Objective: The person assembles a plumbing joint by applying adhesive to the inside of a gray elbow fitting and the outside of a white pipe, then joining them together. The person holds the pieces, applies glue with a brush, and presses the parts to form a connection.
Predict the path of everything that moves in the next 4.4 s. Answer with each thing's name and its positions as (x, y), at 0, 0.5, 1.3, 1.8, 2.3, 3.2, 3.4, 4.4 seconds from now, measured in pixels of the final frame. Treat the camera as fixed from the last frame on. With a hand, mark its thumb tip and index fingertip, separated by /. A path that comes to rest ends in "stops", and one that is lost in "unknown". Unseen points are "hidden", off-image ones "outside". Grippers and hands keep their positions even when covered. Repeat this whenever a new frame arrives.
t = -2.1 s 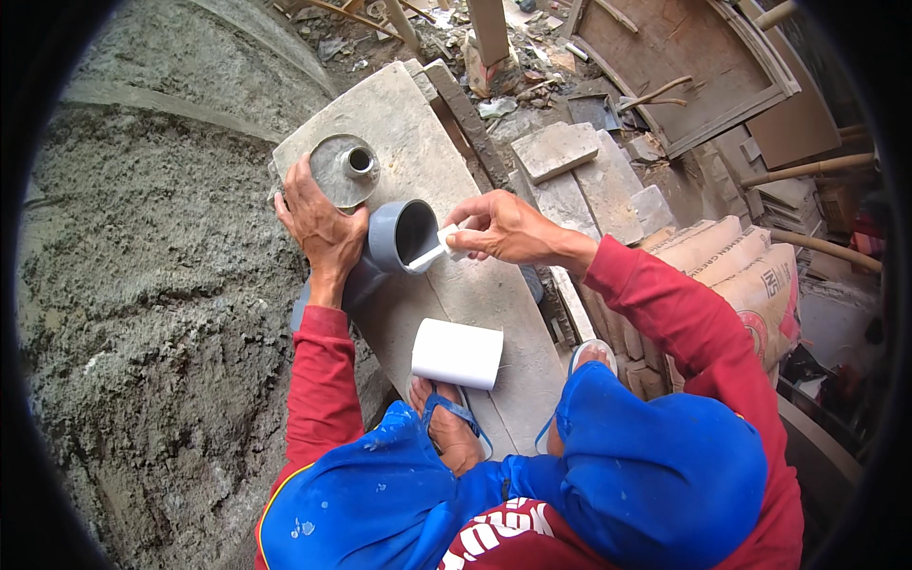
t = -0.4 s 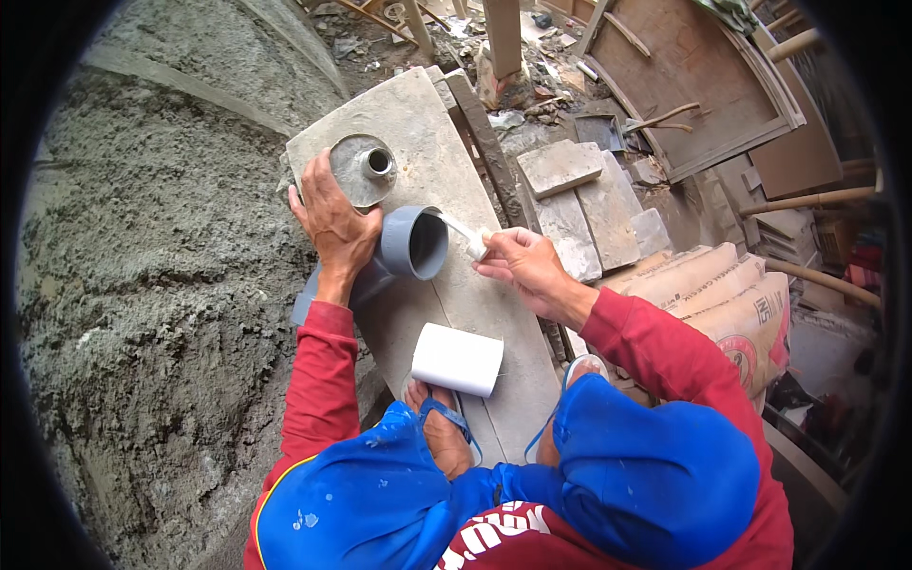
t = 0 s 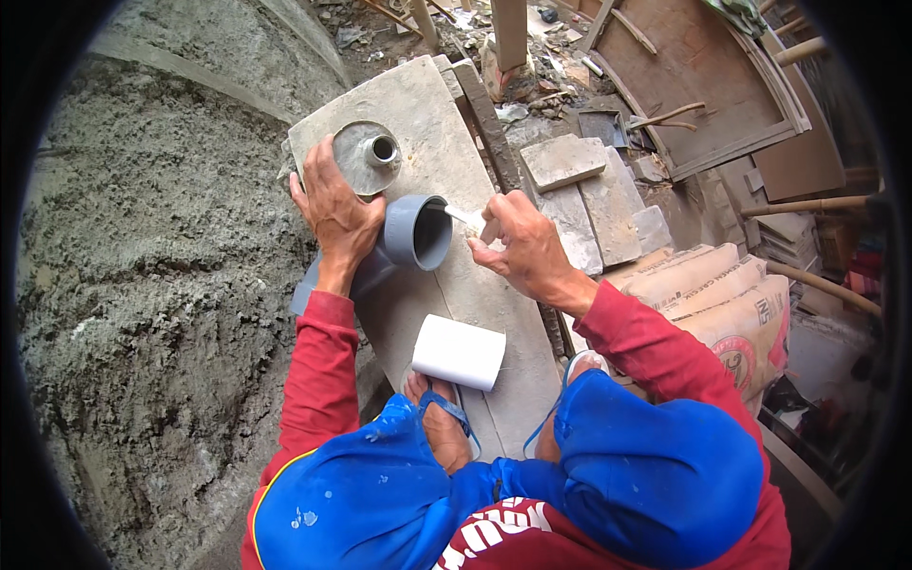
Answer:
orange-labeled glue can: (363, 160) (365, 160) (365, 159) (363, 158) (368, 161) (424, 127) (427, 157) (427, 182)
white cap with glue brush: (475, 222) (457, 245) (470, 229) (488, 231) (489, 242) (554, 183) (562, 179) (513, 184)
left hand: (378, 189)/(331, 135) (378, 187)/(331, 135) (377, 185)/(329, 134) (390, 177)/(329, 134) (390, 187)/(335, 141) (424, 162)/(424, 86) (422, 193)/(435, 114) (400, 224)/(426, 143)
right hand: (470, 246)/(489, 218) (465, 245)/(469, 238) (481, 241)/(485, 213) (497, 242)/(502, 218) (496, 253)/(500, 231) (564, 192)/(568, 177) (568, 187)/(572, 173) (508, 198)/(512, 170)

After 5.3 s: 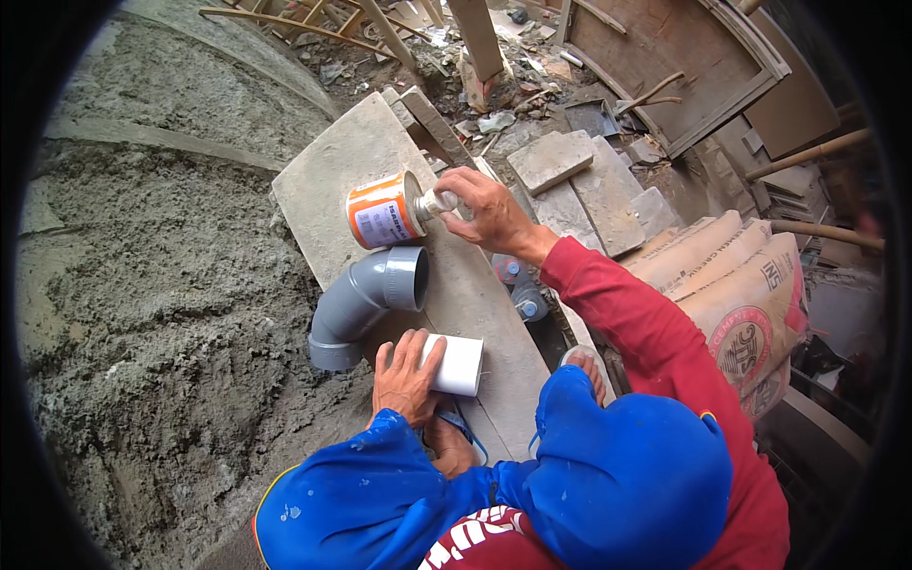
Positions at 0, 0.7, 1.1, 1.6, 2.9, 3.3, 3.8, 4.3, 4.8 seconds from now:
short white PVC pipe: (447, 365) (443, 356) (430, 348) (418, 343) (433, 359) (413, 346) (399, 336) (416, 313) (425, 293)
white cap with glue brush: (439, 202) (439, 200) (440, 208) (442, 208) (442, 210) (442, 210) (446, 205) (459, 192) (480, 187)
left hand: (434, 395)/(439, 339) (432, 406)/(424, 336) (422, 398)/(409, 328) (413, 391)/(397, 324) (420, 408)/(418, 329) (407, 400)/(379, 322) (393, 392)/(360, 316) (412, 362)/(378, 298) (424, 332)/(388, 281)
right hand: (445, 218)/(440, 192) (441, 213)/(439, 187) (446, 222)/(446, 195) (452, 230)/(450, 192) (544, 231)/(550, 228) (453, 229)/(459, 187) (447, 218)/(444, 189) (463, 196)/(469, 181) (493, 177)/(493, 174)

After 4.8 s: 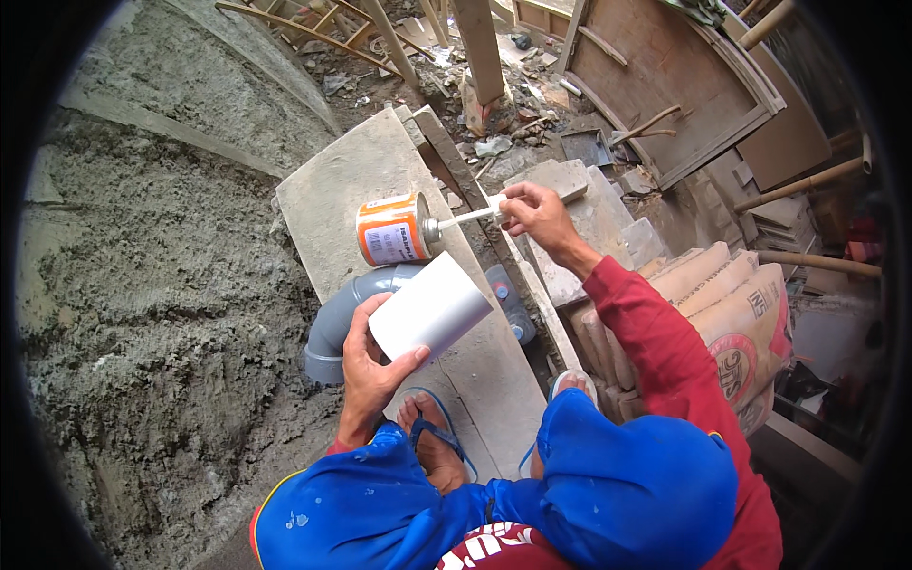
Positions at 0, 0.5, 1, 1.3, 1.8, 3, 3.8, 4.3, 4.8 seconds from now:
short white PVC pipe: (430, 311) (436, 281) (437, 283) (441, 287) (421, 272) (355, 254) (347, 272) (386, 285) (387, 306)
white cap with glue brush: (486, 211) (533, 201) (525, 197) (511, 188) (532, 228) (527, 212) (449, 223) (456, 219) (474, 216)
left hand: (429, 349)/(394, 297) (435, 319)/(397, 269) (431, 326)/(391, 262) (438, 338)/(392, 265) (392, 294)/(378, 255) (297, 269)/(366, 256) (287, 296)/(341, 271) (316, 295)/(377, 284) (322, 316)/(375, 303)
right hand: (500, 202)/(499, 199) (551, 199)/(541, 174) (539, 201)/(533, 178) (524, 192)/(521, 168) (556, 246)/(549, 200) (538, 234)/(545, 194) (445, 234)/(440, 208) (456, 227)/(457, 204) (474, 221)/(485, 206)

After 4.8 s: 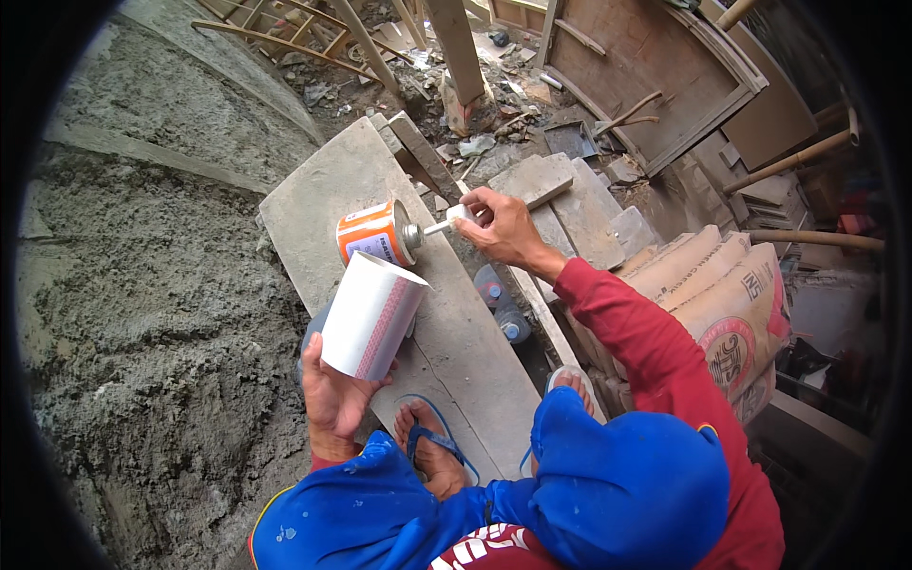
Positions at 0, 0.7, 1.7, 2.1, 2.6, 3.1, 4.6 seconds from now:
short white PVC pipe: (373, 316) (395, 275) (366, 283) (368, 277) (375, 273) (381, 281) (398, 291)
white cap with glue brush: (455, 219) (482, 197) (481, 226) (448, 225) (457, 206) (445, 206) (454, 150)
left hand: (309, 331)/(362, 314) (333, 293)/(393, 279) (335, 300)/(391, 282) (328, 302)/(382, 276) (323, 302)/(380, 275) (318, 302)/(361, 278) (406, 340)/(367, 331)
right hand: (455, 224)/(465, 208) (505, 206)/(497, 174) (501, 239)/(499, 206) (475, 245)/(474, 200) (479, 222)/(479, 181) (476, 213)/(467, 169) (464, 151)/(460, 127)

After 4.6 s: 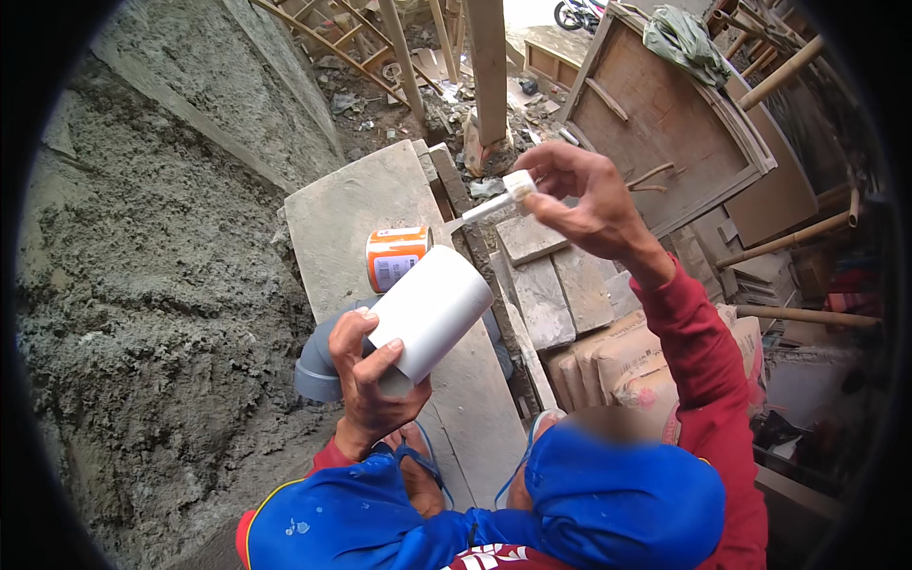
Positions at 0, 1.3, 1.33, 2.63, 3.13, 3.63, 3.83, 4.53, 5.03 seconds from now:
short white PVC pipe: (426, 312) (342, 316) (343, 310) (414, 319) (447, 300) (468, 314) (464, 311) (457, 307) (469, 319)
white cap with glue brush: (507, 194) (459, 266) (457, 260) (474, 242) (511, 223) (506, 220) (539, 223) (537, 248) (533, 218)
left hand: (420, 360)/(396, 343) (348, 361)/(296, 341) (349, 360)/(298, 339) (409, 365)/(386, 346) (428, 349)/(432, 333) (444, 356)/(462, 357) (443, 354)/(460, 355) (440, 352)/(423, 333) (447, 364)/(432, 348)
right hand: (518, 197)/(515, 174) (461, 276)/(467, 251) (458, 274)/(463, 249) (481, 242)/(485, 229) (523, 224)/(524, 205) (515, 222)/(517, 198) (548, 227)/(546, 198) (556, 254)/(553, 222) (548, 221)/(539, 195)

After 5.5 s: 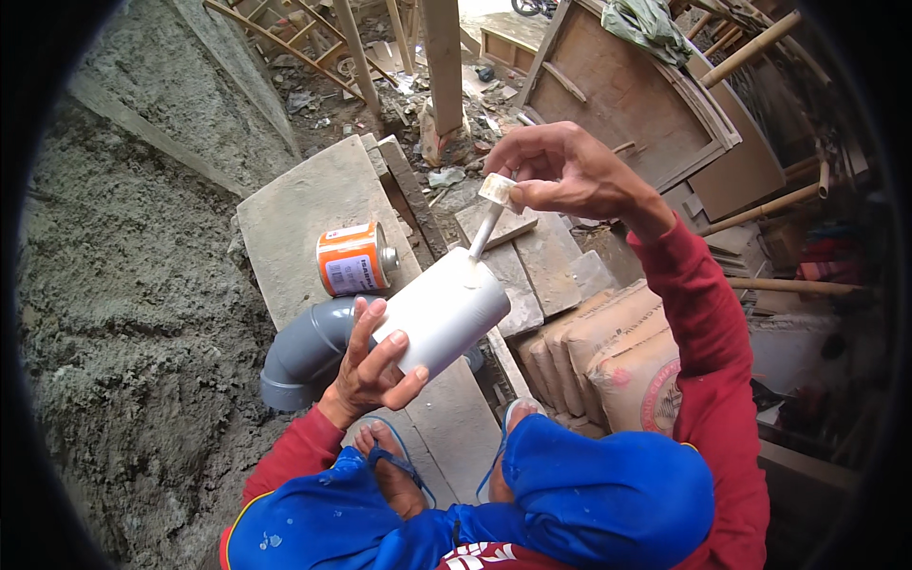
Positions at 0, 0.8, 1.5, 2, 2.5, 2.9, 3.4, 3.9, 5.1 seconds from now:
short white PVC pipe: (440, 313) (448, 322) (438, 309) (429, 276) (424, 270) (414, 259) (407, 258) (342, 240) (319, 225)
white cap with glue brush: (493, 202) (481, 213) (497, 242) (537, 199) (529, 194) (527, 222) (515, 204) (530, 206) (405, 251)
left hand: (411, 347)/(424, 372) (415, 360)/(437, 384) (402, 344)/(423, 362) (401, 326)/(380, 286) (402, 322)/(372, 272) (403, 323)/(357, 245) (388, 306)/(350, 247) (272, 261)/(336, 252) (262, 245)/(322, 240)
right hand: (507, 199)/(492, 179) (490, 218)/(478, 190) (520, 257)/(488, 224) (560, 222)/(548, 175) (554, 219)/(541, 182) (551, 244)/(534, 208) (539, 235)/(527, 200) (545, 230)/(546, 186) (399, 264)/(404, 241)

